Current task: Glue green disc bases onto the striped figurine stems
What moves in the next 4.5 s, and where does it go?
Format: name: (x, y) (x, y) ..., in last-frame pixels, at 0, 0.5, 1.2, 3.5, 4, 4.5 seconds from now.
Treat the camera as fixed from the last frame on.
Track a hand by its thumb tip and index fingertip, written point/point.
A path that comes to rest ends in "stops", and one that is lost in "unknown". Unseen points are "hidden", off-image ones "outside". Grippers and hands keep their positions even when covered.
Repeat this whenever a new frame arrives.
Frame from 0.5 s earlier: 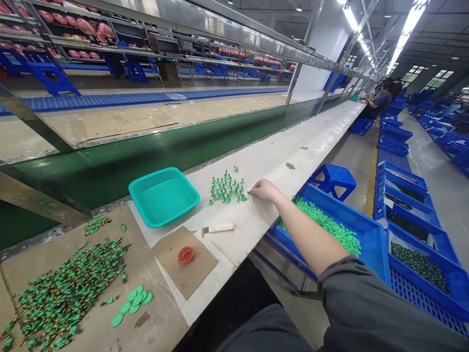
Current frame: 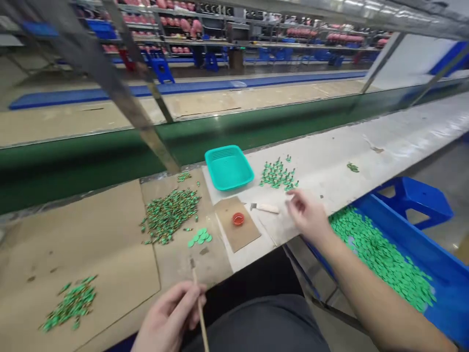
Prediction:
thin wooden glue brush: hidden (277, 296) (293, 281) hidden hidden (232, 314)
green disc base: hidden hidden (209, 237) (222, 262) stops
right hand: (276, 206)/(275, 199) (257, 281)/(240, 276) (274, 265)/(264, 268) unknown

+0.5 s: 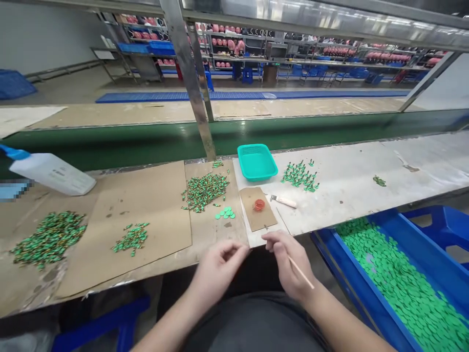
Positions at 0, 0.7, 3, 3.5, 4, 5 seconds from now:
thin wooden glue brush: (289, 258) (305, 257) hidden hidden (250, 263) (250, 243)
green striped figurine: hidden hidden hidden hidden (223, 272) (223, 245)
green disc base: hidden (232, 213) (240, 235) stops
right hand: (274, 243)/(260, 239) (289, 240)/(279, 241) unknown

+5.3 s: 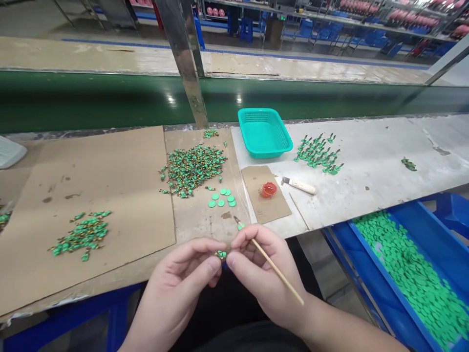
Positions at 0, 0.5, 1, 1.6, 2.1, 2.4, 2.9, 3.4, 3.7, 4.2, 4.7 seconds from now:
thin wooden glue brush: (270, 262) (264, 299) (266, 291) (263, 293) (267, 288) (266, 286) (265, 288) (269, 289) stops
green striped figurine: (222, 254) (221, 266) (221, 267) (220, 268) (220, 265) (219, 270) (218, 275) (221, 276) (221, 276) (221, 280) (222, 280)
left hand: (223, 257)/(221, 250) (224, 267)/(219, 260) (225, 270)/(222, 264) (223, 269)/(221, 263) (221, 267)/(216, 256) (214, 268)/(209, 271) (215, 271)/(211, 278) (219, 268)/(213, 274) (216, 272)/(211, 278) (213, 278)/(213, 282) (215, 274)/(213, 282)
right hand: (221, 260)/(232, 253) (231, 272)/(224, 286) (232, 270)/(230, 281) (231, 273)/(224, 287) (230, 270)/(231, 277) (227, 273)/(231, 276) (229, 275)/(228, 285) (226, 283)/(229, 281) (224, 284)/(230, 278) (222, 290)/(231, 280) (225, 289)/(233, 284)

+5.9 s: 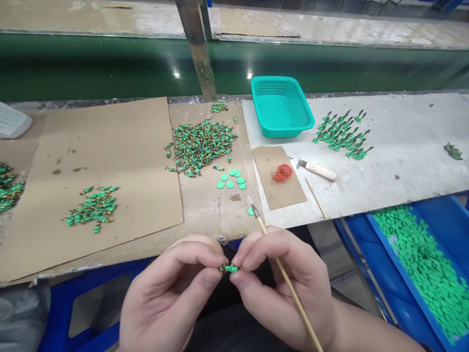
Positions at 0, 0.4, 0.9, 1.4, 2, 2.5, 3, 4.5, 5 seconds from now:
thin wooden glue brush: (287, 280) (285, 282) (287, 284) (288, 284) (285, 288) (289, 286) (289, 286) (290, 321) (283, 315)
green striped figurine: (231, 268) (229, 273) (229, 271) (228, 272) (229, 272) (230, 266) (230, 268) (214, 304) (214, 305)
left hand: (210, 270)/(211, 273) (211, 277)/(211, 274) (210, 274)/(211, 275) (207, 275)/(207, 275) (221, 270)/(221, 275) (222, 266)/(222, 268) (223, 265)/(223, 264) (212, 298)/(210, 300) (207, 303)/(203, 306)
right hand: (229, 278)/(244, 278) (229, 278)/(250, 298) (229, 277)/(250, 290) (231, 277)/(250, 292) (229, 280)/(252, 300) (230, 272)/(252, 282) (228, 277)/(251, 281) (209, 322)/(242, 304) (214, 319)/(242, 331)

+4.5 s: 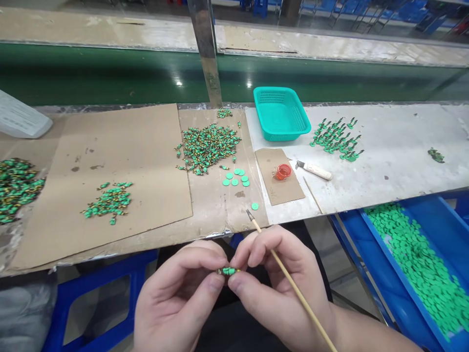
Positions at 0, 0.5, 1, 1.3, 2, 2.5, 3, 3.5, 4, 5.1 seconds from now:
thin wooden glue brush: (291, 282) (286, 278) (289, 271) (288, 269) (287, 269) (290, 269) (291, 268) (282, 251) stops
left hand: (226, 267)/(224, 269) (222, 270)/(219, 273) (228, 264)/(222, 265) (226, 265)/(225, 272) (228, 271)/(224, 275) (224, 276)/(223, 275) (229, 268)/(224, 269) (221, 272)/(222, 271) (224, 274)/(225, 275) (226, 273)/(226, 274)
right hand: (224, 287)/(252, 269) (227, 285)/(253, 286) (233, 281)/(258, 280) (238, 274)/(259, 276) (232, 279)/(255, 277) (232, 285)/(257, 266) (219, 301)/(254, 258) (220, 318)/(250, 253) (220, 318)/(254, 251) (222, 318)/(250, 255)

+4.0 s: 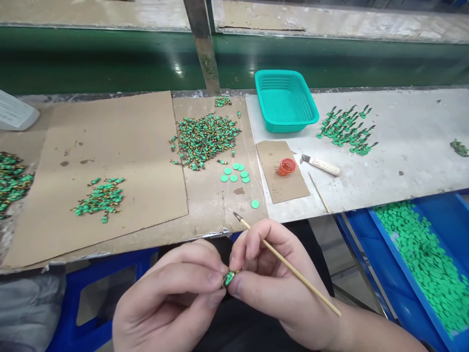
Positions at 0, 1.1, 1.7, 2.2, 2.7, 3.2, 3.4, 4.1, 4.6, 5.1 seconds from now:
thin wooden glue brush: (287, 264) (285, 265) (286, 265) (292, 282) (294, 276) (288, 267) (285, 265) (282, 259) (279, 260) (263, 280)
green striped figurine: (229, 278) (230, 278) (230, 279) (232, 278) (234, 273) (232, 265) (231, 262) (233, 251) (227, 246) (213, 256)
left hand: (218, 284)/(218, 289) (220, 284)/(219, 288) (220, 285)/(221, 292) (222, 280)/(222, 282) (222, 281)/(225, 282) (222, 268)/(224, 272) (222, 262)/(224, 266) (229, 256)/(229, 257) (232, 249)/(231, 244) (217, 260)/(215, 264)
right hand: (208, 350)/(251, 262) (210, 348)/(247, 265) (213, 337)/(248, 263) (238, 279)/(259, 296) (232, 286)/(240, 270) (218, 280)/(240, 276) (219, 268)/(238, 272) (234, 244)/(237, 260) (221, 254)/(230, 260) (212, 256)/(205, 290)

